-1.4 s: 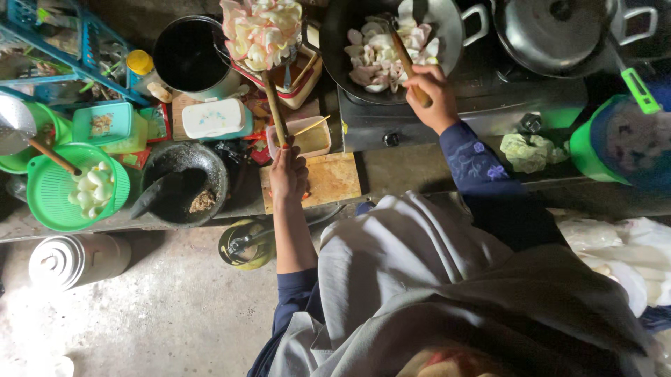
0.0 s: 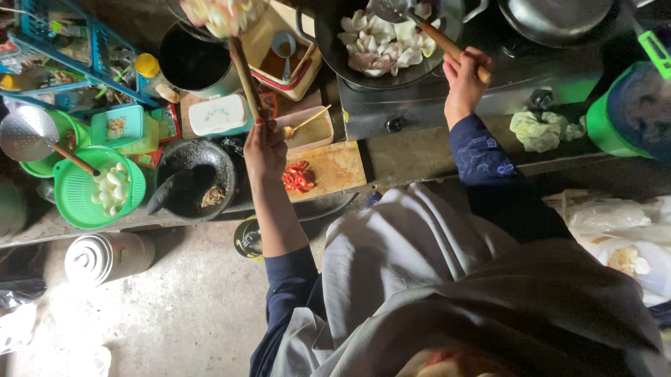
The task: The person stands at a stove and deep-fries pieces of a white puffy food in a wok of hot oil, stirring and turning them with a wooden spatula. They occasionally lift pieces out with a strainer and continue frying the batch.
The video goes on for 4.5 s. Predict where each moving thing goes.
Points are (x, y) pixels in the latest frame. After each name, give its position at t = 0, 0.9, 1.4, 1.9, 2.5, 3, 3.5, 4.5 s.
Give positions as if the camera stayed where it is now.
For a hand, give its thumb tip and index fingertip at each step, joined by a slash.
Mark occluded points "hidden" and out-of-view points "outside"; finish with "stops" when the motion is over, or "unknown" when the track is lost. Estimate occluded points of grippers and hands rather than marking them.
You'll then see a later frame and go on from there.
wire strainer with long wooden handle: (237, 50) (272, 65) (381, 41) (595, 111) (667, 310) (637, 290) (656, 306) (392, 62)
metal spatula with wooden handle: (432, 34) (423, 54) stops
heap of pinkish-white puffed crackers: (222, 14) (270, 20) outside (561, 163) outside hidden hidden hidden
left hand: (258, 117)/(268, 113) (285, 117)/(294, 113) (368, 113)/(381, 107) (528, 183)/(533, 180) (583, 295)/(569, 289) (433, 236)/(425, 240) (446, 228)/(440, 228) (398, 147)/(392, 146)
right hand: (467, 42)/(474, 37) (434, 92)/(430, 97) (502, 175)/(493, 170) (560, 229)/(550, 215) (624, 294)/(615, 289) (611, 268)/(607, 281) (635, 282)/(641, 296) (443, 94)/(438, 93)

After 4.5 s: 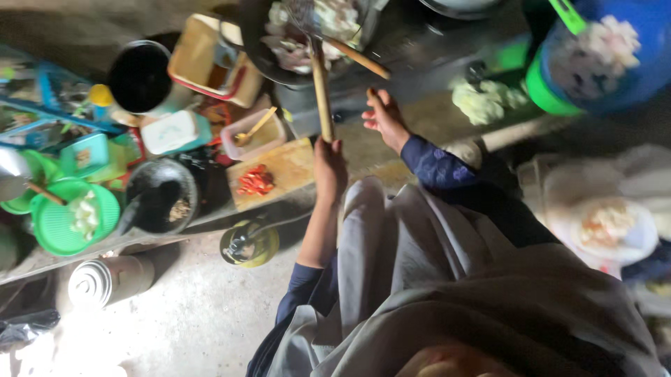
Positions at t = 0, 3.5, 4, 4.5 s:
wire strainer with long wooden handle: (317, 58) (297, 63) (301, 61) (295, 54)
metal spatula with wooden handle: (341, 47) hidden hidden outside
batch of white puffed crackers: (312, 31) (315, 19) (314, 23) (304, 10)
left hand: (339, 138)/(335, 137) (308, 119)/(312, 127) (311, 117)/(315, 124) (303, 116)/(312, 115)

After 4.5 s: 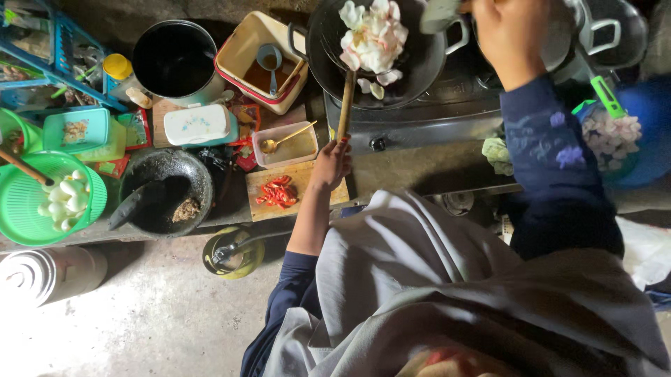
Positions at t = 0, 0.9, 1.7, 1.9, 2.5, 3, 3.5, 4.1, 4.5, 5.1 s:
wire strainer with long wooden handle: (351, 75) (353, 70) (340, 60) (335, 61) (326, 66) (329, 70) (342, 77) (335, 57) (330, 54) (323, 63)
metal spatula with wooden handle: (456, 8) (451, 49) (428, 71) (422, 77) (405, 101) (456, 52) (408, 58) (429, 60) (397, 67) (393, 88)
batch of white puffed crackers: (373, 37) (373, 32) (363, 33) (356, 34) (343, 38) (344, 38) (359, 41) (355, 27) (350, 25) (339, 37)
left hand: (345, 136)/(353, 136) (344, 138)/(351, 136) (330, 133)/(338, 127) (326, 134)/(334, 129) (323, 137)/(327, 138) (325, 141)/(329, 143) (333, 143)/(340, 142) (326, 135)/(334, 127) (323, 135)/(331, 128) (319, 137)/(324, 139)
right hand: outside/(490, 12) (471, 35)/(477, 34) (469, 57)/(469, 53) (463, 70)/(462, 62) (452, 92)/(445, 92) (473, 68)/(478, 65) (404, 104)/(404, 94) (448, 65)/(449, 61) (436, 55)/(434, 55) (425, 100)/(425, 98)

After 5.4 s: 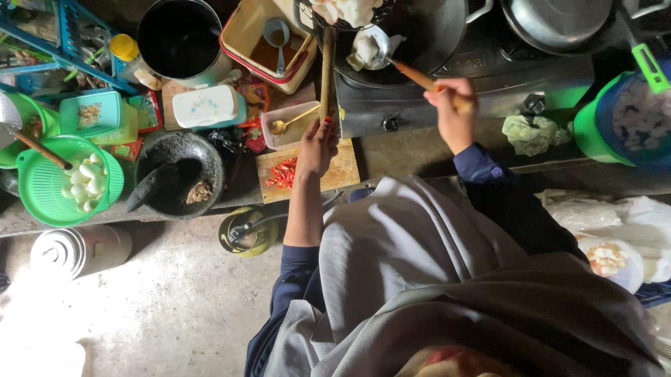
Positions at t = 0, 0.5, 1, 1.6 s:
wire strainer with long wooden handle: (329, 40) (327, 43) (349, 52) (349, 50)
metal spatula with wooden handle: (405, 69) (468, 50) (410, 42) (428, 43)
batch of white puffed crackers: (346, 10) (342, 10) (364, 11) (368, 8)
left hand: (327, 120)/(331, 121) (326, 122)/(330, 125) (343, 124)/(351, 121) (342, 122)/(350, 119)
right hand: (443, 84)/(443, 80) (507, 56)/(505, 56) (410, 90)/(409, 80) (437, 97)/(441, 88)

